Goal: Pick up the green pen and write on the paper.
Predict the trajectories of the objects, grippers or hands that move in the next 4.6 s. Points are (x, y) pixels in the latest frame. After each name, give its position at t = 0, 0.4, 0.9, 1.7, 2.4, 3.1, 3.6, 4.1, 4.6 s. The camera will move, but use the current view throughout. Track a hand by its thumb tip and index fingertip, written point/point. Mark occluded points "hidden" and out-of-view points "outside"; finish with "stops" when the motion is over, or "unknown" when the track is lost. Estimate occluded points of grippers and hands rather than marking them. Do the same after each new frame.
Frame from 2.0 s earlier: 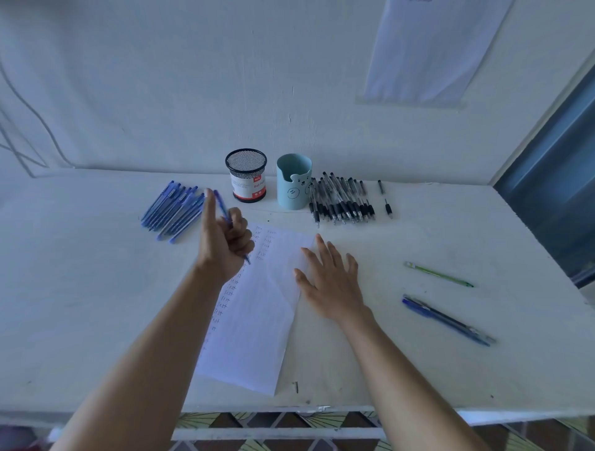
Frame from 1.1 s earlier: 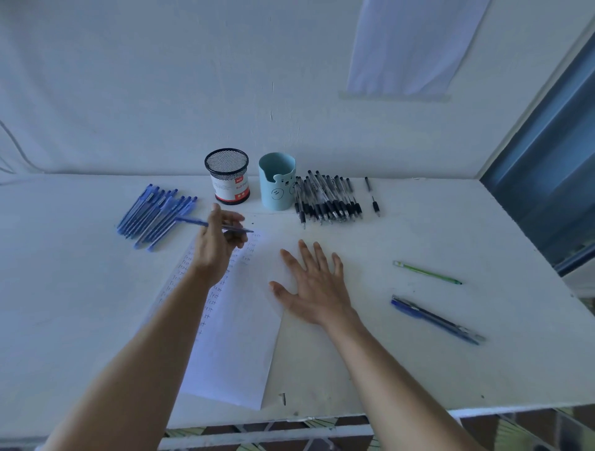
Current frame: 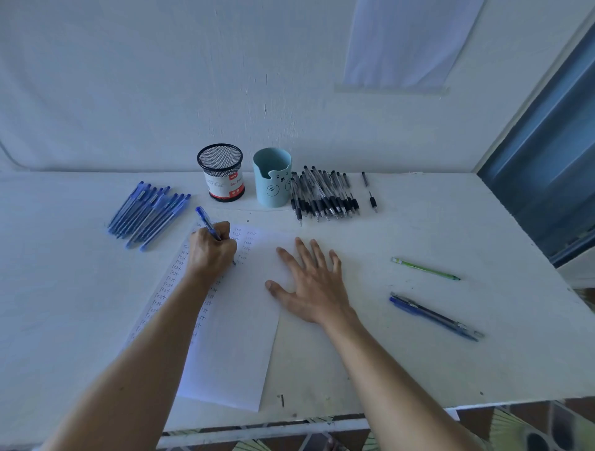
blue ballpoint pen: (215, 234) (216, 236) (221, 237) (210, 229) (178, 223) (173, 227) (169, 230) stops
blue ballpoint pen: (432, 319) (432, 319) (432, 319) (432, 319) (432, 319) (432, 319) (432, 319) (432, 319) (361, 277)
clear capped pen: (437, 314) (437, 314) (437, 314) (437, 314) (437, 314) (437, 314) (437, 314) (437, 314) (365, 277)
left hand: (221, 252)/(218, 245) (223, 252)/(219, 245) (226, 252)/(222, 246) (208, 207)/(218, 216) (181, 219)/(185, 221) (185, 218)/(186, 222) (268, 265)/(263, 246) stops
right hand: (270, 281)/(282, 245) (270, 281)/(282, 244) (270, 281)/(282, 245) (270, 281)/(282, 245) (279, 282)/(288, 245) (279, 282)/(288, 245) (280, 280)/(287, 247) (382, 294)/(373, 277) (362, 280)/(355, 265)

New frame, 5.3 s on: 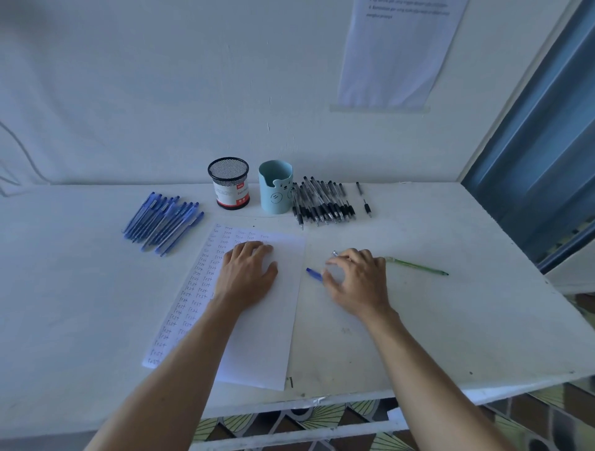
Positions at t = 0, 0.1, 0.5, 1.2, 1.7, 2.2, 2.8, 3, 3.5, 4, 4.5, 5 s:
blue ballpoint pen: (324, 278) (334, 283) (286, 283) (260, 284) (229, 238) (227, 236) (230, 238) (222, 242) (231, 242) (232, 243) (234, 244) (237, 244)
clear capped pen: (340, 257) (358, 280) stops
left hand: (272, 261)/(269, 245) (273, 261)/(269, 245) (238, 255)/(252, 241) (261, 260)/(254, 272) (224, 222)/(233, 225) (205, 209)/(224, 235) (258, 237)/(247, 240) (240, 252)/(232, 252) (237, 259)/(232, 252) (237, 259)/(231, 251) (239, 258)/(235, 252) (240, 258)/(236, 252)
right hand: (326, 271)/(328, 268) (320, 280)/(324, 277) (272, 266)/(281, 261) (293, 263)/(292, 246) (288, 268)/(293, 249) stops

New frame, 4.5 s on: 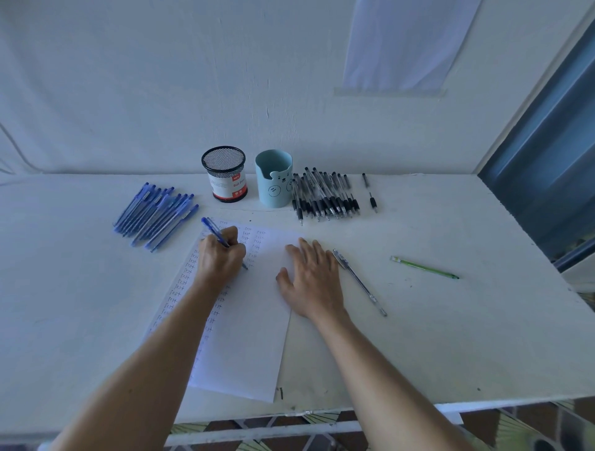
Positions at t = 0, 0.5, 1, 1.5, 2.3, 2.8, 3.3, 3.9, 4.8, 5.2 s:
blue ballpoint pen: (225, 243) (228, 242) (224, 237) (198, 224) (171, 220) (165, 233) stops
clear capped pen: (359, 282) (359, 282) (359, 282) (359, 282) (359, 282) (359, 282) (359, 282) (350, 265) (235, 246) (205, 243)
left hand: (233, 256)/(227, 251) (233, 256)/(228, 251) (222, 214)/(235, 224) (201, 218)/(207, 216) (175, 226)/(176, 228) (246, 270)/(240, 247) (238, 256)/(237, 244) (250, 260)/(238, 245) (250, 239)/(258, 250) (233, 241)/(223, 247)
right hand: (285, 271)/(290, 249) (285, 270)/(290, 249) (279, 269)/(289, 247) (279, 271)/(288, 248) (280, 270)/(288, 249) (279, 271)/(289, 248) (279, 270)/(288, 249) (348, 264)/(345, 255) (259, 261)/(256, 259) (289, 267)/(291, 261)

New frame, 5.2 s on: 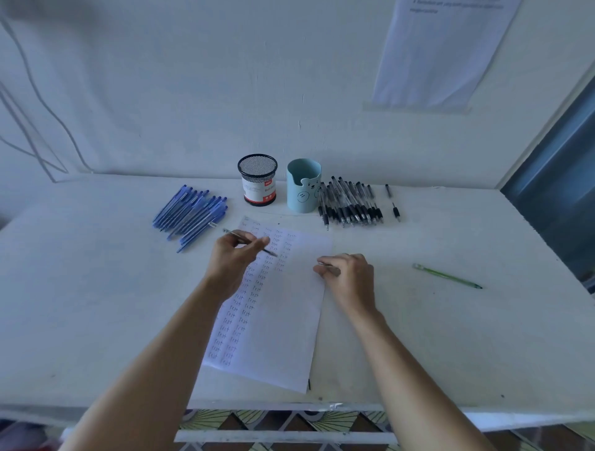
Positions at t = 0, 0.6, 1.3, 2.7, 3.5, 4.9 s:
clear capped pen: (244, 239) (250, 246) (257, 246) (260, 247) (268, 255) (261, 240)
left hand: (266, 239)/(257, 245) (266, 255)/(260, 256) (261, 261)/(258, 254) (264, 261)/(259, 255) (275, 254)/(277, 256) (263, 240)/(272, 238)
right hand: (315, 268)/(318, 262) (303, 279)/(314, 252) (303, 279)/(315, 253) (302, 279)/(315, 252) (333, 268)/(329, 259) (305, 260)/(314, 236)

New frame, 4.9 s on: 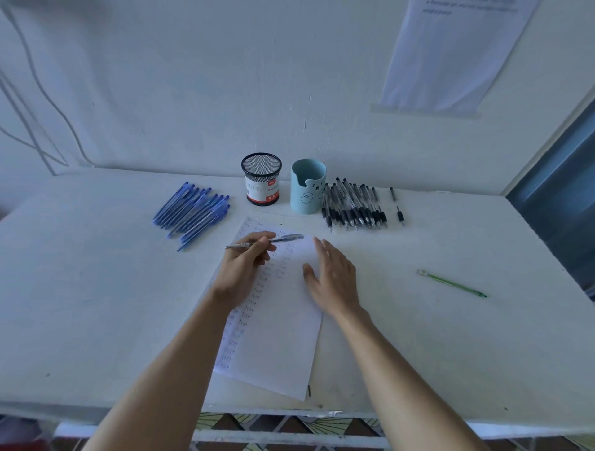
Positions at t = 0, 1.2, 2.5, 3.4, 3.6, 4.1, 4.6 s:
clear capped pen: (264, 242) (211, 224) (210, 232) stops
green pen: (452, 284) (452, 284) (394, 266) (314, 292) (314, 291) (246, 231) (262, 253)
left hand: (266, 241)/(275, 240) (210, 230)/(210, 226) (291, 260)/(289, 243) (312, 280)/(283, 283) (320, 279)/(286, 283) (268, 237)/(253, 232) (273, 264)/(270, 262)
right hand: (307, 263)/(317, 238) (297, 274)/(302, 248) (387, 267)/(384, 263) (329, 277)/(328, 256) (328, 277)/(330, 257) (322, 282)/(329, 255) (320, 282)/(329, 256)

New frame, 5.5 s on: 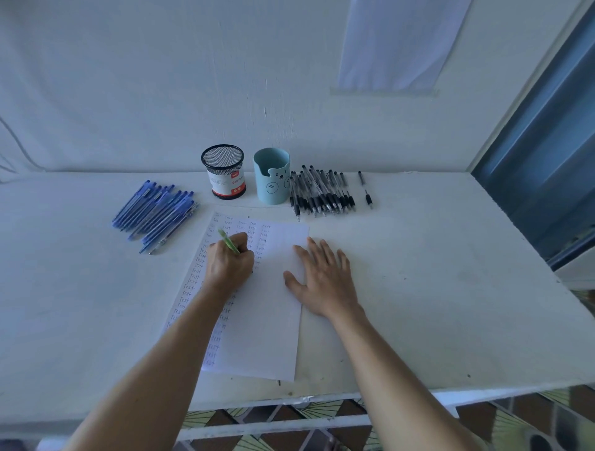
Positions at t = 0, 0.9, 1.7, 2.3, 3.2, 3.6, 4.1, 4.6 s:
green pen: (233, 247) (236, 248) (248, 240) (395, 326) outside outside hidden hidden
white paper sheet with handwriting: (244, 294) (244, 294) (252, 269) (253, 252) stops
left hand: (236, 260)/(236, 255) (238, 261)/(239, 256) (268, 245)/(272, 240) (403, 326)/(421, 331) outside outside outside outside
right hand: (288, 271)/(297, 244) (283, 277)/(293, 246) (293, 253)/(304, 231) (476, 334)/(476, 310) outside outside outside outside

